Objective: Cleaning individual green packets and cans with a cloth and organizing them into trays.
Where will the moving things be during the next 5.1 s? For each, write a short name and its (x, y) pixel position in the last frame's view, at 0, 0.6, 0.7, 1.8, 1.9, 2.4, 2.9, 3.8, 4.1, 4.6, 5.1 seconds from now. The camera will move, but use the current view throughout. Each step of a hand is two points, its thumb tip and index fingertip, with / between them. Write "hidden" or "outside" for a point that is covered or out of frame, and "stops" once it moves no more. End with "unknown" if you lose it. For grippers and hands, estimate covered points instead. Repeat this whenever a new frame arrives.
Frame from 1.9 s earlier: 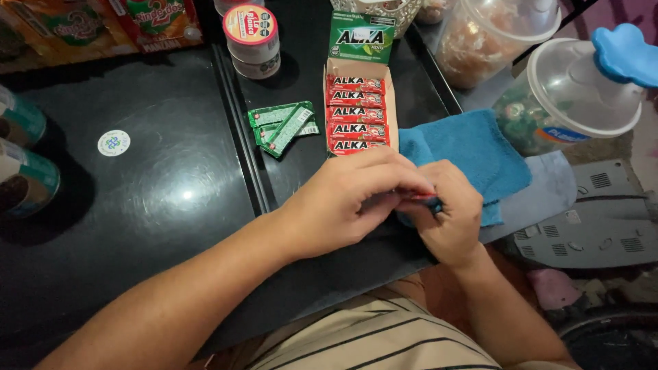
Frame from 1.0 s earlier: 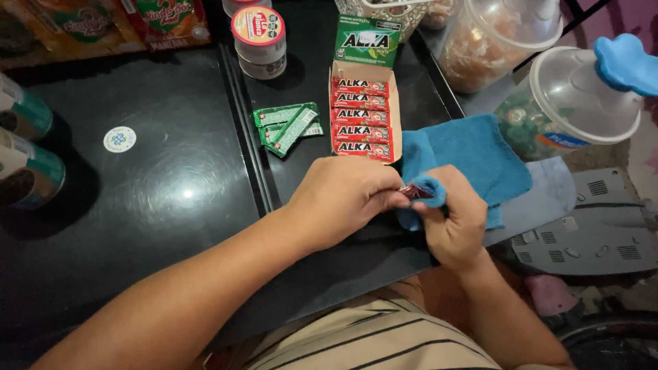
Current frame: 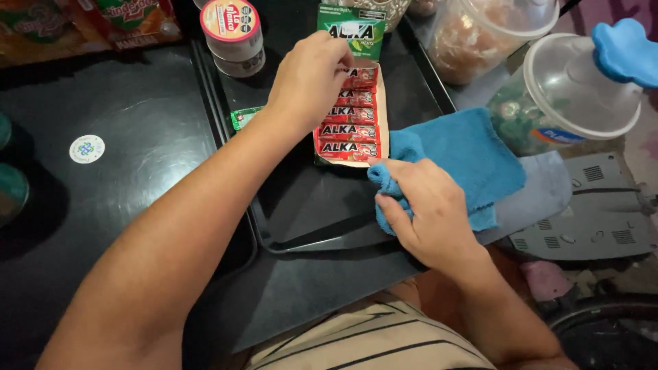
red ALKA packet: (357, 75) (355, 76) (355, 76) (356, 82) (354, 81) (342, 75) stops
green ALKA packet: hidden hidden hidden hidden hidden hidden (282, 90) (392, 217) (386, 216) (382, 205) (382, 198)
left hand: (341, 67)/(344, 67) (330, 77)/(344, 72) (338, 80)/(343, 72) (345, 93)/(349, 82) (345, 89)/(346, 80) (279, 110)/(279, 95) (257, 109)/(274, 84) (413, 241)/(406, 164) (396, 221)/(394, 209) (388, 205)/(384, 198) (401, 217)/(409, 191)
right hand: (381, 196)/(378, 163) (380, 196)/(379, 165) (381, 196)/(378, 165) (381, 198)/(380, 168) (382, 194)/(380, 165) (379, 192)/(384, 165) (400, 183)/(397, 159) (404, 207)/(400, 198) (397, 210)/(395, 199) (394, 205)/(392, 196) (407, 215)/(398, 196)

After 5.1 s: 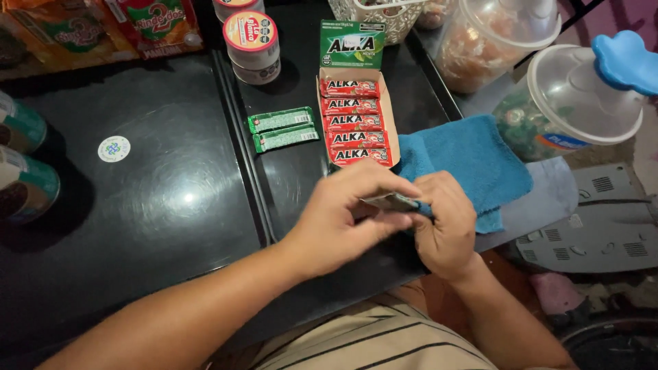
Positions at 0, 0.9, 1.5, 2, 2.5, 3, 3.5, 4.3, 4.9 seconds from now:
green ALKA packet: (391, 201) (400, 220) (366, 111) (369, 106) (353, 103) stops
green ALKA packet: (286, 138) (286, 138) (286, 138) (286, 138) (286, 138) (353, 170) (410, 197) (403, 227) (398, 230)
left hand: (408, 221)/(416, 196) (399, 204)/(414, 211) (359, 139)/(356, 107) (364, 103)/(363, 109) (282, 133)/(274, 124) (287, 129)/(282, 126) (406, 214)/(412, 205) (394, 219)/(405, 219) (385, 223)/(396, 222)
right hand: (414, 219)/(404, 202) (404, 218)/(405, 208) (390, 196)/(393, 182) (379, 201)/(380, 186) (384, 195)/(385, 176) (431, 181)/(417, 147) (444, 235)/(437, 193) (430, 209)/(428, 198) (388, 233)/(393, 218)

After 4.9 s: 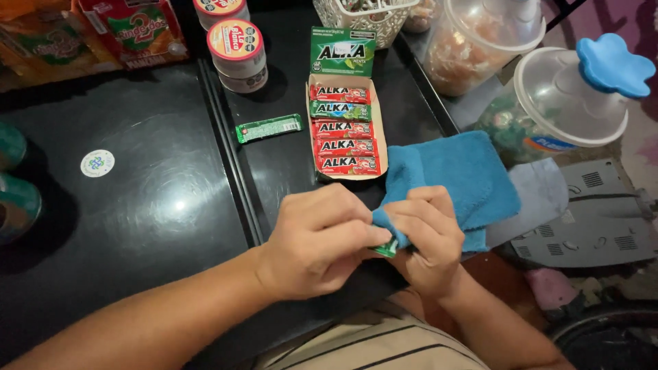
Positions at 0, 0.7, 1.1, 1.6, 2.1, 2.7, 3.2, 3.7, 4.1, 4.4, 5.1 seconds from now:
blue cloth: (452, 183) (448, 183) (454, 180) (456, 183) (451, 187) (440, 193) (447, 188) stops
green ALKA packet: (385, 248) (331, 137) (348, 138) (346, 131) (338, 135) stops
green ALKA packet: (268, 127) (268, 127) (268, 127) (268, 127) (282, 124) (387, 200) (392, 226) (365, 180) (329, 123) (357, 149) (296, 50)
left hand: (372, 238)/(384, 236) (318, 122)/(313, 112) (336, 149)/(326, 132) (339, 153)/(339, 140) (255, 143)/(255, 135) (383, 204)/(379, 195) (369, 219)/(380, 220) (385, 201)/(379, 190) (323, 135)/(336, 96) (343, 140)/(337, 148) (331, 157)/(338, 159)
right hand: (377, 246)/(383, 228) (388, 225)/(398, 224) (368, 218)/(373, 203) (364, 215)/(365, 185) (369, 212)/(370, 190) (398, 240)/(431, 181) (389, 218)/(384, 210) (385, 221)/(384, 212) (354, 217)/(358, 199) (355, 217)/(361, 201) (357, 213)/(363, 198)

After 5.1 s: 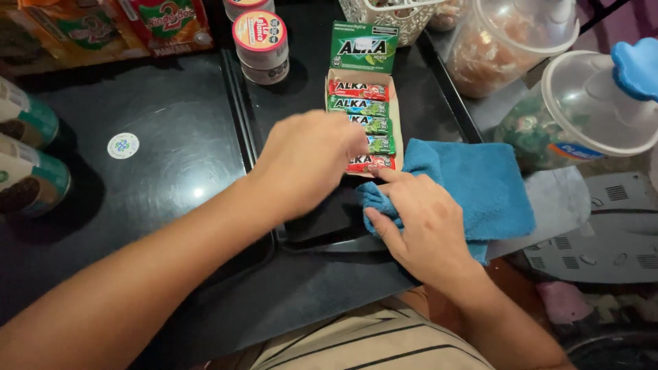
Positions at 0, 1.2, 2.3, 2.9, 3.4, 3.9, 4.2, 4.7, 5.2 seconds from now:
blue cloth: (468, 190) (444, 172) (444, 193) (444, 193) (424, 154) (323, 205) (451, 240) (616, 244) (557, 81)
ALKA display box: (362, 108) (362, 108) (328, 72) (314, 29) stops
left hand: (347, 152)/(353, 154) (262, 216)/(273, 175) (330, 228)/(321, 227) (327, 225)/(324, 224) (234, 141)/(249, 93) (239, 127)/(253, 92) (241, 133)/(251, 96) (262, 145)/(242, 96) (258, 144)/(241, 99)
right hand: (370, 209)/(376, 195) (444, 204)/(438, 211) (366, 122)/(385, 124) (357, 67)/(366, 60) (384, 139)/(394, 103) (298, 186)/(265, 159) (440, 216)/(417, 189) outside/(655, 167) (630, 102)/(642, 57)

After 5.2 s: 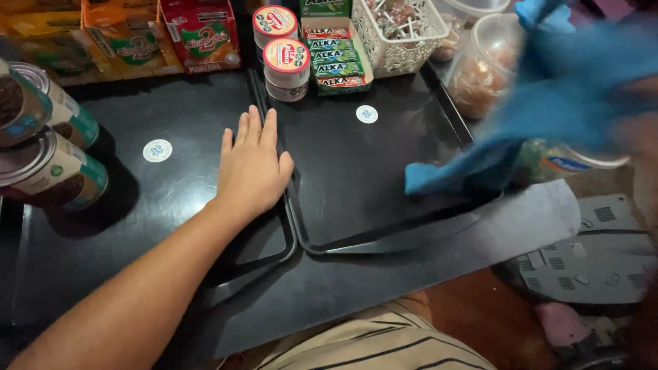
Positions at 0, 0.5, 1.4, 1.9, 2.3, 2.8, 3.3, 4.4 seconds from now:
blue cloth: (550, 103) (423, 145) (433, 163) (411, 137) (402, 153) (431, 141) (428, 168) (416, 167)
La Blanca can with pink lid: (287, 62) (287, 62) (295, 59) (391, 170) (387, 170) (401, 153) (412, 160) (221, 90)
left hand: (283, 153)/(269, 112) (290, 157)/(274, 115) (313, 71)/(266, 40) (398, 196)/(386, 108) (408, 203)/(387, 115) (392, 181)/(404, 117) (406, 170)/(426, 152) (233, 114)/(209, 68)
right hand: (611, 122)/(618, 85) (409, 185)/(414, 164) (422, 152)/(433, 137) (423, 181)/(398, 152) (424, 198)/(423, 186) (427, 160)/(413, 123) (447, 163)/(400, 138) (408, 152)/(411, 138)

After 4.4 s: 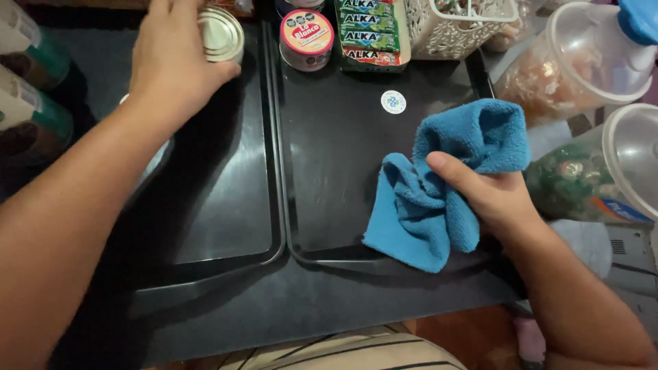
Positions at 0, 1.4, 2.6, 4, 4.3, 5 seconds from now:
blue cloth: (442, 180) (434, 197) (414, 182) (418, 168) (393, 168) (440, 139)
La Blanca can with pink lid: (306, 40) (420, 143) (362, 90) (226, 13) stops
La Blanca can with pink lid: outside outside outside hidden hidden (415, 120)
left hand: (233, 72)/(208, 6) (422, 193)/(407, 94) (380, 120)/(381, 35) unknown
right hand: (435, 157)/(442, 139) (453, 146)/(428, 131) (446, 150)/(436, 123) (462, 124)/(462, 114) (462, 111)/(448, 106) (440, 159)/(432, 138)

